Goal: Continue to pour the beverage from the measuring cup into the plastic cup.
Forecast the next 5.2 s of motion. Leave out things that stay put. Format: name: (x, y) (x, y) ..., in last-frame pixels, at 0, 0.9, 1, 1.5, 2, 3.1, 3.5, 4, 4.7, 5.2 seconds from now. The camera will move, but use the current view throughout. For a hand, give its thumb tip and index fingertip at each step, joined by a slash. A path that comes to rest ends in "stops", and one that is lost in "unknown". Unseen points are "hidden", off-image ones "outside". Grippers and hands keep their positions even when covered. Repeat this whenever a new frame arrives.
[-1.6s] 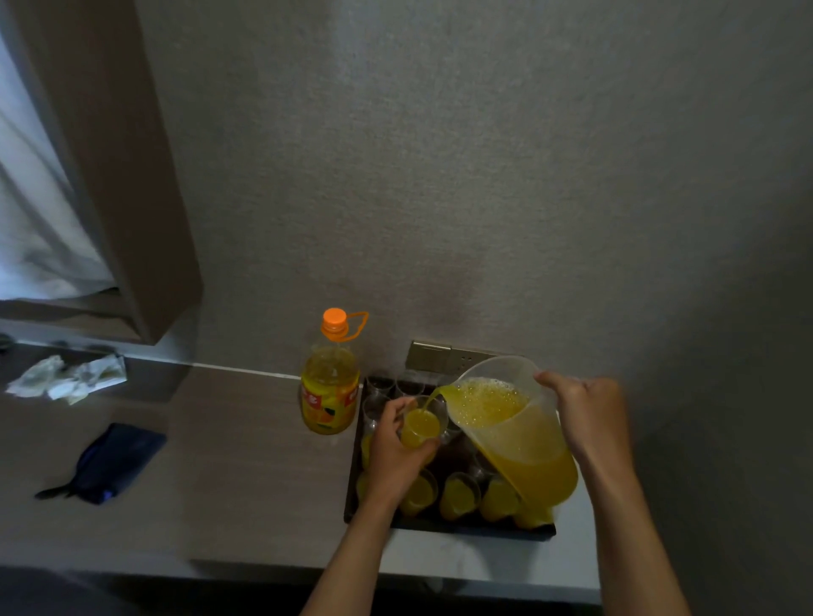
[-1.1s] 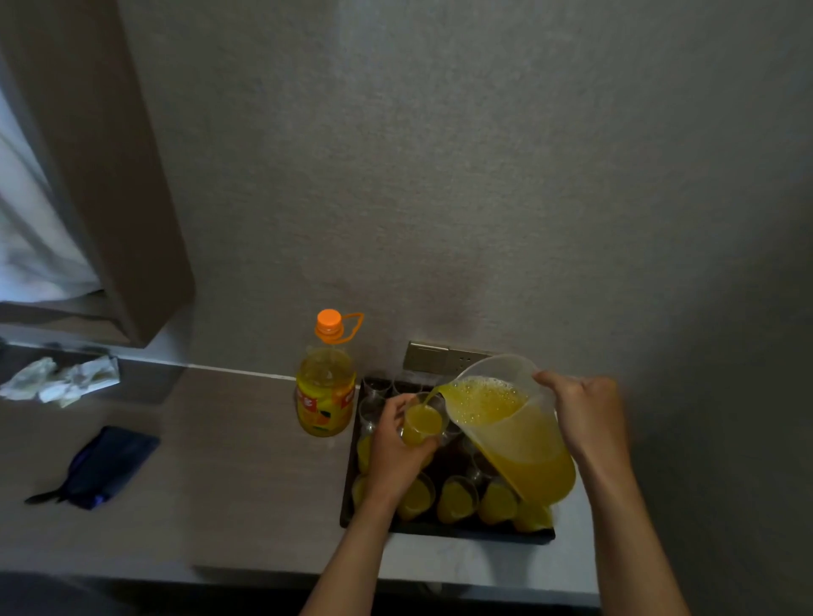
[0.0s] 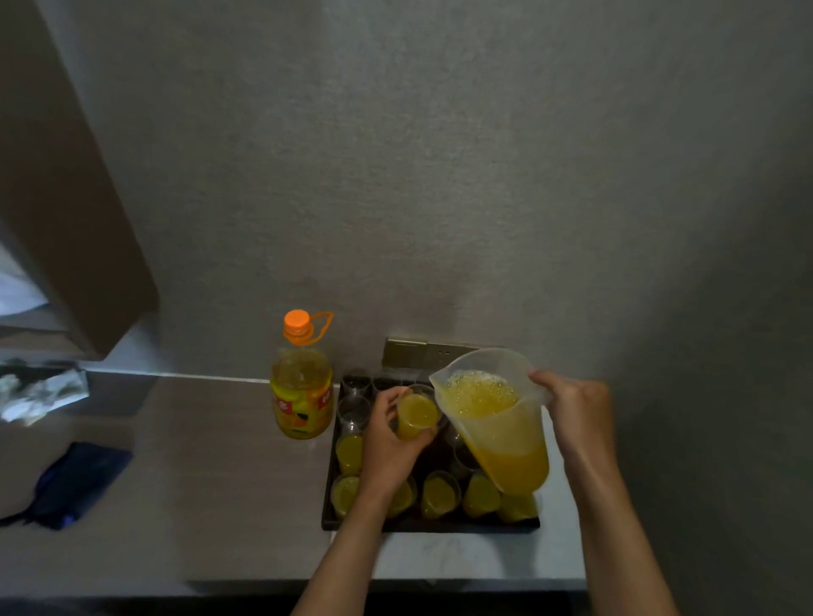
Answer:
clear measuring jug with handle: (495, 419) (548, 404) (551, 403) (565, 387) (565, 388) (576, 392) (581, 395) (590, 401) (563, 398) (518, 385)
clear plastic cup: (417, 413) (437, 415) (439, 417) (442, 438) (431, 451) stops
clear plastic cup: hidden (463, 458) (463, 458) (463, 458) (463, 458) (463, 458) (463, 458) (466, 455) (461, 406) (426, 374)
left hand: (437, 428)/(410, 391) (454, 434)/(442, 389) (455, 439)/(447, 396) (447, 457)/(451, 418) (426, 464)/(448, 425) (442, 455)/(467, 424) (464, 467)/(485, 431) (470, 467)/(481, 429) (483, 421)/(469, 376) (446, 391)/(421, 351)
right hand: (529, 367)/(539, 404) (601, 384)/(600, 400) (605, 384)/(605, 401) (610, 368)/(616, 391) (607, 368)/(607, 387) (616, 376)/(620, 396) (622, 378)/(614, 396) (633, 381)/(622, 401) (609, 379)/(615, 400) (570, 350)/(568, 367)

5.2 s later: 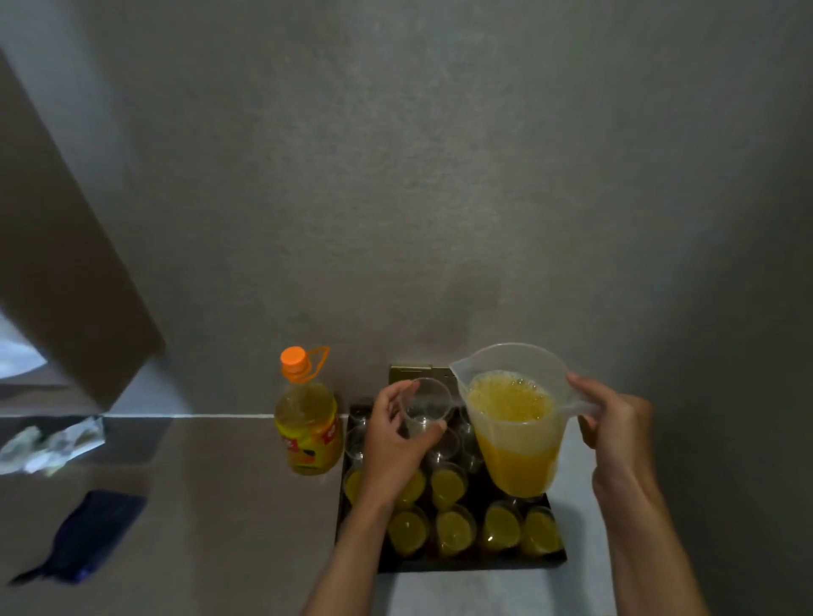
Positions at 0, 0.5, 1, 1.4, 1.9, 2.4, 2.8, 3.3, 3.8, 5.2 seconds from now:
clear measuring jug with handle: (516, 418) (483, 419) (480, 416) (489, 418) (494, 411) (491, 410) (490, 412) (491, 415) (499, 418) (502, 427)
clear plastic cup: (426, 405) (388, 407) (393, 416) (391, 416) (394, 416) (392, 423) (393, 426) (395, 435) (400, 439) (406, 445)
left hand: (444, 426)/(415, 385) (409, 424)/(379, 380) (422, 432)/(392, 387) (416, 433)/(390, 387) (417, 434)/(390, 392) (416, 438)/(387, 397) (417, 442)/(389, 401) (420, 449)/(391, 408) (422, 455)/(394, 414) (426, 463)/(397, 421)
right hand: (569, 377)/(567, 396) (513, 356)/(521, 381) (498, 348)/(514, 364) (495, 348)/(518, 363) (499, 339)/(533, 374) (495, 341)/(527, 376) (502, 341)/(533, 381) (507, 342)/(540, 382) (516, 346)/(552, 384) (511, 354)/(548, 401)

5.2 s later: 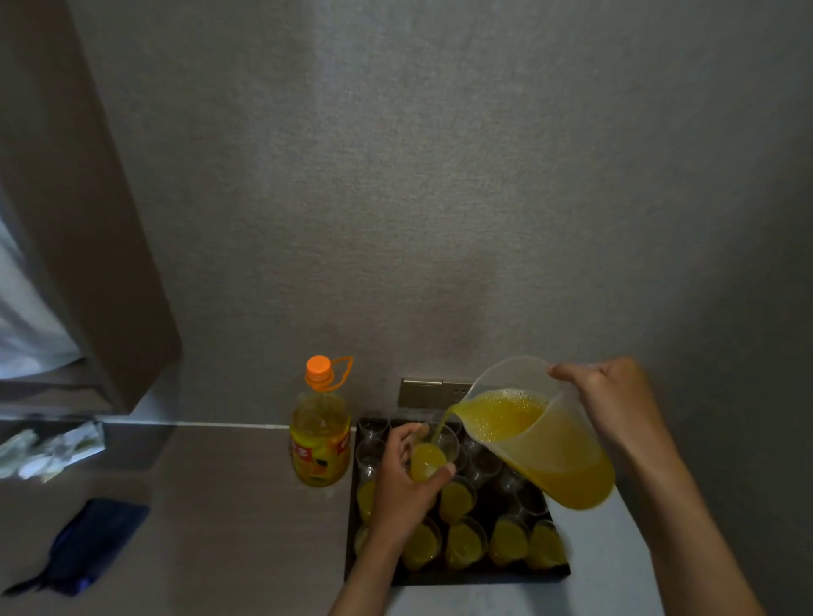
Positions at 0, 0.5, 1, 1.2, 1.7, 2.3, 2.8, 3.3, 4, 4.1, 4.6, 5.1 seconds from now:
clear measuring jug with handle: (536, 432) (538, 432) (543, 435) (544, 438) (545, 439) (542, 437) (544, 435) (546, 436) (545, 438) (544, 437) (548, 432) (589, 424)
clear plastic cup: (432, 452) (432, 451) (436, 453) (436, 453) (438, 454) (436, 452) (437, 453) (440, 453) (446, 446) (449, 444) (462, 430) (497, 443)
left hand: (453, 470)/(424, 429) (455, 468)/(426, 427) (460, 469)/(429, 427) (458, 471)/(429, 429) (459, 471)/(431, 429) (456, 469)/(428, 429) (458, 468)/(429, 428) (462, 470)/(434, 429) (467, 460)/(439, 422) (469, 456)/(440, 417) (482, 444)/(451, 398) (517, 461)/(490, 405)
right hand: (544, 366)/(578, 409) (546, 367)/(571, 405) (550, 370)/(579, 405) (549, 371)/(583, 409) (550, 371)/(579, 411) (545, 373)/(573, 412) (546, 371)/(577, 409) (545, 371)/(565, 394) (551, 373)/(569, 406) (556, 376)/(576, 415) (590, 377)/(589, 410) (652, 396)/(632, 418)

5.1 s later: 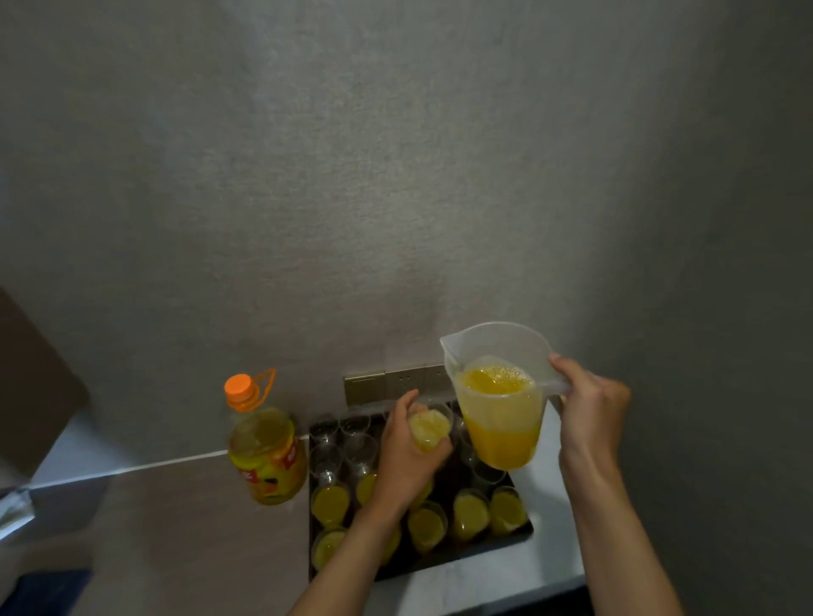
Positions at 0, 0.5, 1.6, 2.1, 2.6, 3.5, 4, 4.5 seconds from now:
clear measuring jug with handle: (499, 394) (537, 397) (587, 374) (596, 376) (597, 384) (606, 378) (591, 379) (553, 389)
clear plastic cup: (429, 427) (455, 445) (451, 472) (450, 482) stops
clear plastic cup: (486, 472) (486, 472) (486, 472) (486, 472) (486, 472) (486, 472) (494, 452) (460, 421)
left hand: (451, 441)/(419, 389) (466, 469)/(460, 431) (441, 478)/(462, 448) (436, 480)/(463, 456) (435, 480)/(466, 455) (478, 472)/(500, 449) (488, 472)/(501, 429) (471, 438)/(455, 391)
right hand: (550, 356)/(540, 379) (591, 367)/(581, 388) (631, 347)/(638, 360) (638, 354)/(643, 364) (636, 360)/(641, 366) (639, 359)/(646, 369) (632, 356)/(631, 362) (593, 362)/(590, 371)

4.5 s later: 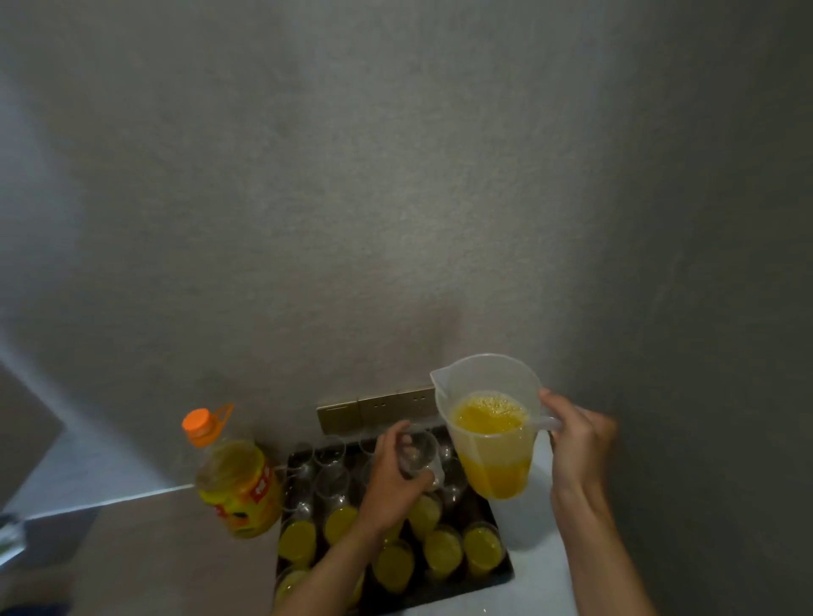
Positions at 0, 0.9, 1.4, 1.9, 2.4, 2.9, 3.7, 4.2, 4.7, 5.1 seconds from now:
clear measuring jug with handle: (490, 424) (348, 464) (297, 479) (278, 494) (282, 498) (296, 486) (280, 479) (254, 488) (261, 482) (268, 479)
clear plastic cup: (418, 455) (293, 466) (242, 477) (216, 493) (208, 503) (212, 507) (220, 510) (224, 518) stops
left hand: (429, 473)/(414, 422) (322, 484)/(279, 442) (267, 489)/(234, 447) (238, 499)/(208, 459) (231, 513)/(200, 469) (232, 515)/(202, 473) (239, 521)/(210, 481) (244, 527)/(214, 487) stops
right hand: (537, 394)/(525, 406) (397, 409)/(394, 443) (334, 412)/(351, 450) (266, 417)/(328, 418) (279, 407)/(316, 449) (273, 401)/(320, 417) (263, 392)/(307, 426) (257, 392)/(277, 425) (261, 387)/(280, 421) (267, 382)/(287, 418)

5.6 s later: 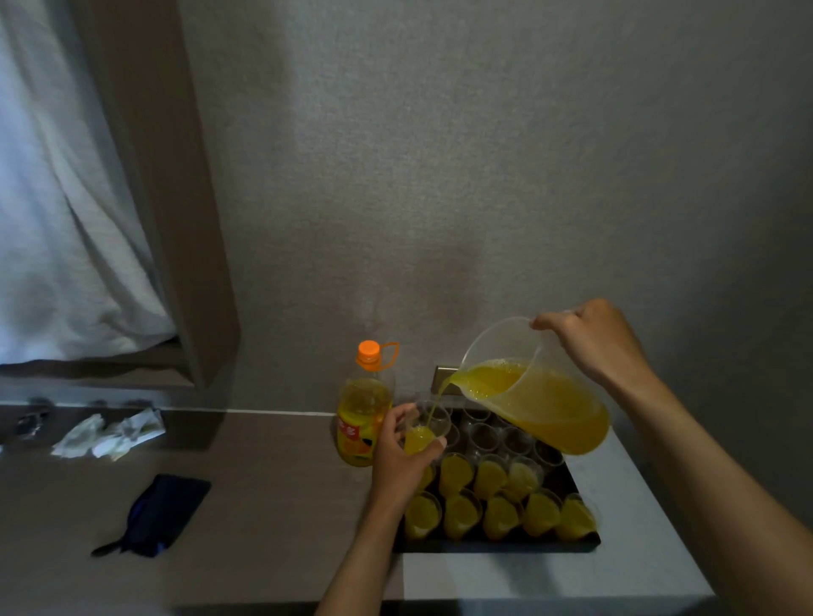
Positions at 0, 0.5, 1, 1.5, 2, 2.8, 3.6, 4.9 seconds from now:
clear measuring jug with handle: (532, 386) (535, 390) (531, 389) (525, 387) (518, 385) (518, 392) (519, 398) (527, 407)
right hand: (528, 316)/(562, 347) (531, 318)/(568, 343) (527, 317)/(558, 348) (520, 316)/(554, 348) (512, 316)/(541, 341) (514, 321)/(543, 347) (513, 327)/(542, 356) (522, 336)/(549, 361)

